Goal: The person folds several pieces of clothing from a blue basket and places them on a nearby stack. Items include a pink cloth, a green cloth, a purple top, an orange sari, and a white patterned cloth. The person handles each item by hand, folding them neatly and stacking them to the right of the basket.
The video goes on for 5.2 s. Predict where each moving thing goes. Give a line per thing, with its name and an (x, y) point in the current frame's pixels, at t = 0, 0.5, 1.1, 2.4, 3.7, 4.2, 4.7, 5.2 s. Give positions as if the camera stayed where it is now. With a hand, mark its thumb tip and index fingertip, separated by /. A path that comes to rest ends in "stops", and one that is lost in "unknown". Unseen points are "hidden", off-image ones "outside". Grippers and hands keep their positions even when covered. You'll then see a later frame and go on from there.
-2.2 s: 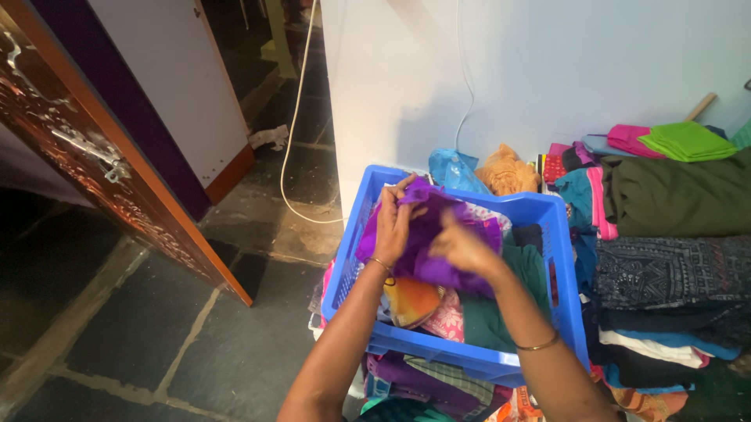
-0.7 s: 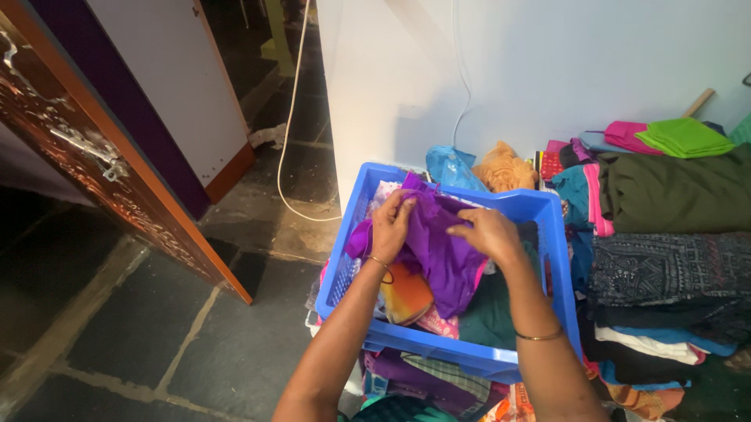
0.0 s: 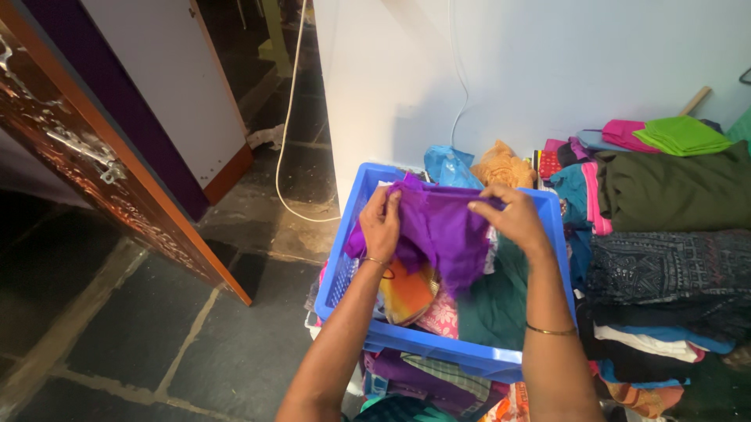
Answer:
purple top: (437, 229) (450, 232) (458, 233) (424, 208) (424, 212) (427, 216) (427, 226) (420, 231)
left hand: (398, 191)/(397, 191) (396, 189)/(403, 191) (434, 222)/(430, 206) (390, 189)/(398, 180) (384, 188)/(413, 187) (400, 190)/(403, 187) (390, 188)/(366, 180) (382, 186)/(364, 169)
right hand: (472, 207)/(480, 203) (481, 213)/(481, 202) (490, 196)/(499, 185) (462, 211)/(456, 187) (480, 190)/(458, 192) (462, 196)/(457, 185) (465, 198)/(485, 175) (456, 241)/(465, 221)

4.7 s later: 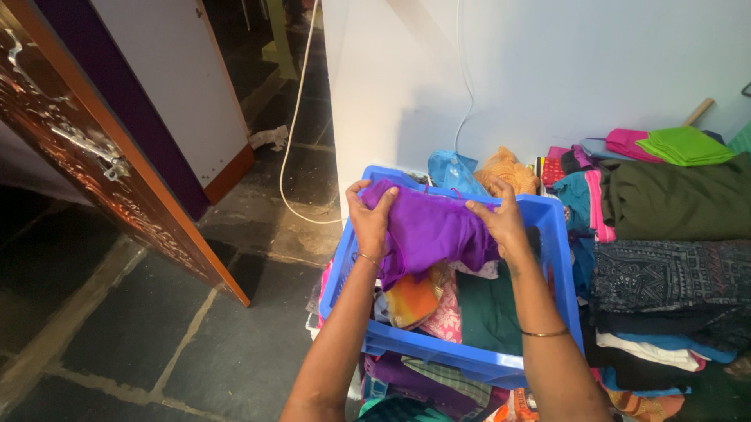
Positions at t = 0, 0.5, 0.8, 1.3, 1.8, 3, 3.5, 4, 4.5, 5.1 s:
purple top: (429, 230) (423, 235) (417, 233) (459, 226) (585, 176) (421, 216) (430, 209) (426, 209) (426, 208) (418, 206)
left hand: (394, 191)/(369, 183) (386, 189)/(368, 172) (399, 195)/(391, 174) (412, 209)/(392, 173) (413, 199)/(419, 190) (400, 196)/(402, 189) (400, 193)/(410, 191) (410, 195)/(413, 187) (412, 202)/(415, 193) (409, 204)/(410, 197)
right hand: (468, 203)/(488, 180) (458, 246)/(467, 226) (431, 269)/(432, 222) (477, 197)/(463, 208) (574, 171)/(566, 163) (440, 211)/(422, 210) (455, 201)/(439, 198) (446, 208)/(425, 205) (450, 207)/(433, 201) (441, 209)/(460, 192)

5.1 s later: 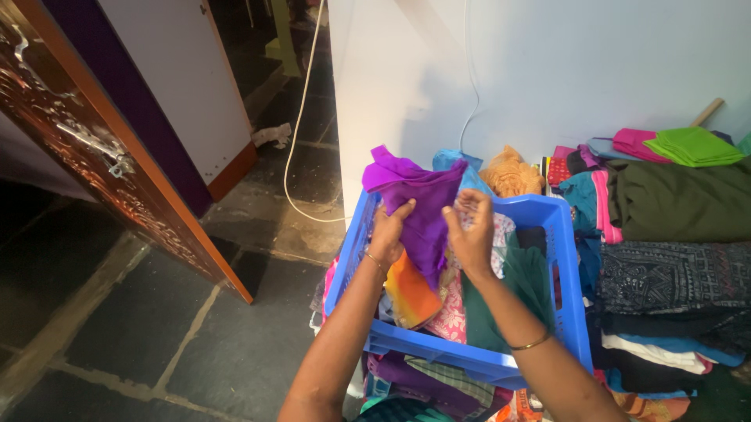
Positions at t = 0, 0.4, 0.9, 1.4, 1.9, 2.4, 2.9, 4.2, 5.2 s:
purple top: (422, 205) (430, 223) (436, 224) (435, 239) (435, 249) (440, 251) (441, 251) (445, 250) (448, 247)
left hand: (414, 203)/(414, 196) (429, 213)/(440, 205) (418, 206)/(433, 208) (410, 197)/(405, 184) (377, 192)/(372, 184) (392, 198)/(394, 194) (395, 201)/(398, 196) (401, 208)/(403, 203) (404, 212)/(405, 208)
right hand: (446, 208)/(465, 191) (448, 204)/(463, 179) (453, 214)/(449, 198) (446, 231)/(441, 212) (443, 244)/(435, 226) (442, 241)/(437, 224) (442, 240)/(438, 224) (445, 238)/(443, 221) (449, 237)/(447, 220)

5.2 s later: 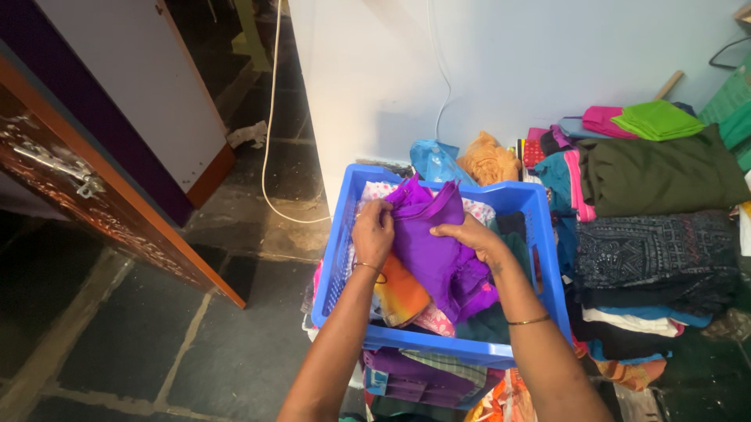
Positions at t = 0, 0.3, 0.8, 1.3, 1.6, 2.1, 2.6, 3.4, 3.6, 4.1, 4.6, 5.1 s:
purple top: (433, 244) (433, 241) (442, 220) (444, 208) (442, 206) (452, 207) (447, 191) (510, 171) (529, 141) (659, 81) (656, 110) (656, 117)
left hand: (386, 212)/(387, 208) (387, 208)/(383, 204) (399, 208)/(384, 194) (423, 231)/(421, 209) (417, 222)/(414, 206) (426, 242)/(430, 235) (409, 230)/(407, 199) (407, 230)/(402, 219) (403, 230)/(397, 221) (404, 228)/(402, 225) (402, 230)/(397, 226) (375, 222)/(370, 225)
right hand: (433, 233)/(430, 216) (434, 229)/(432, 210) (448, 203)/(449, 191) (456, 193)/(459, 180) (454, 194)/(455, 181) (465, 188)/(469, 175) (445, 202)/(447, 188) (505, 174)/(517, 152) (523, 148)/(537, 129) (658, 87)/(681, 85) (652, 126)/(693, 126) (448, 171)/(447, 161)

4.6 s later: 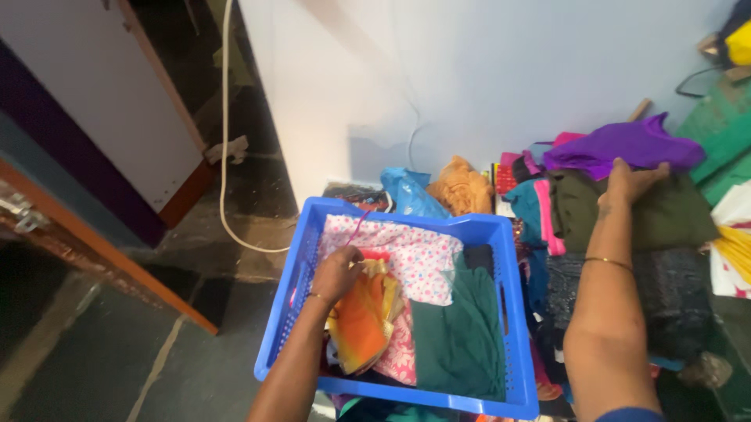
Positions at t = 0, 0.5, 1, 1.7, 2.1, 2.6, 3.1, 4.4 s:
purple top: (622, 148) (615, 166) stops
orange and yellow sari: (364, 314) (364, 314) (360, 316) (376, 274) (397, 234) (379, 254) (363, 260) (354, 255)
left hand: (362, 265)/(357, 260) (335, 255)/(331, 257) (362, 291)/(340, 262) (347, 247)/(340, 229) (371, 261)/(366, 241) (356, 260)/(362, 237) (352, 256)/(356, 234) (328, 237)/(355, 228)
right hand: (621, 160)/(662, 161) (409, 205)/(409, 193) (370, 288)/(371, 266) (379, 272)/(383, 233) (411, 239)/(413, 207) (410, 246)/(398, 232) (390, 252)/(374, 236) (359, 313)/(368, 233)

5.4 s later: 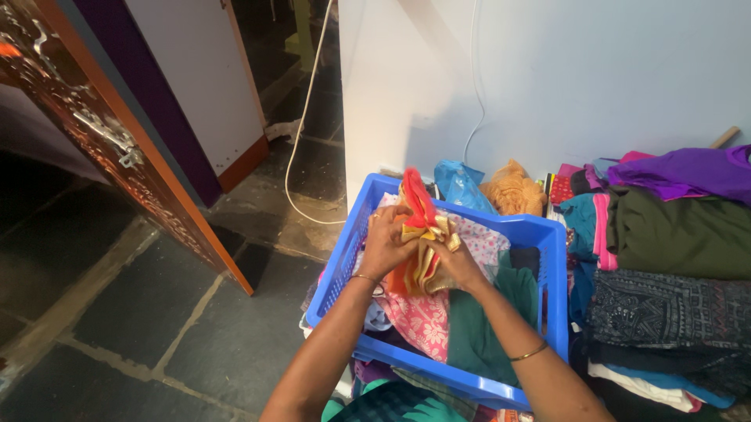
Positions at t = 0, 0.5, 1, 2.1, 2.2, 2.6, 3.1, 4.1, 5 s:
orange and yellow sari: (421, 234) (420, 233) (434, 232) (451, 242) (459, 231) (460, 230) (432, 256) (472, 208) (399, 222)
left hand: (419, 242)/(422, 222) (428, 251)/(424, 211) (416, 230)/(416, 211) (415, 229)/(430, 228) (405, 220)/(416, 212) (408, 233)/(412, 202) (417, 235)/(419, 224) (436, 257)/(429, 219) (373, 204)/(394, 202)
right hand: (430, 240)/(427, 226) (435, 232)/(430, 220) (446, 224)/(450, 211) (496, 201)/(476, 196) (510, 199)/(493, 190) (517, 198)/(492, 189) (467, 210)/(443, 211) (465, 219)/(475, 202) (431, 262)/(432, 209)

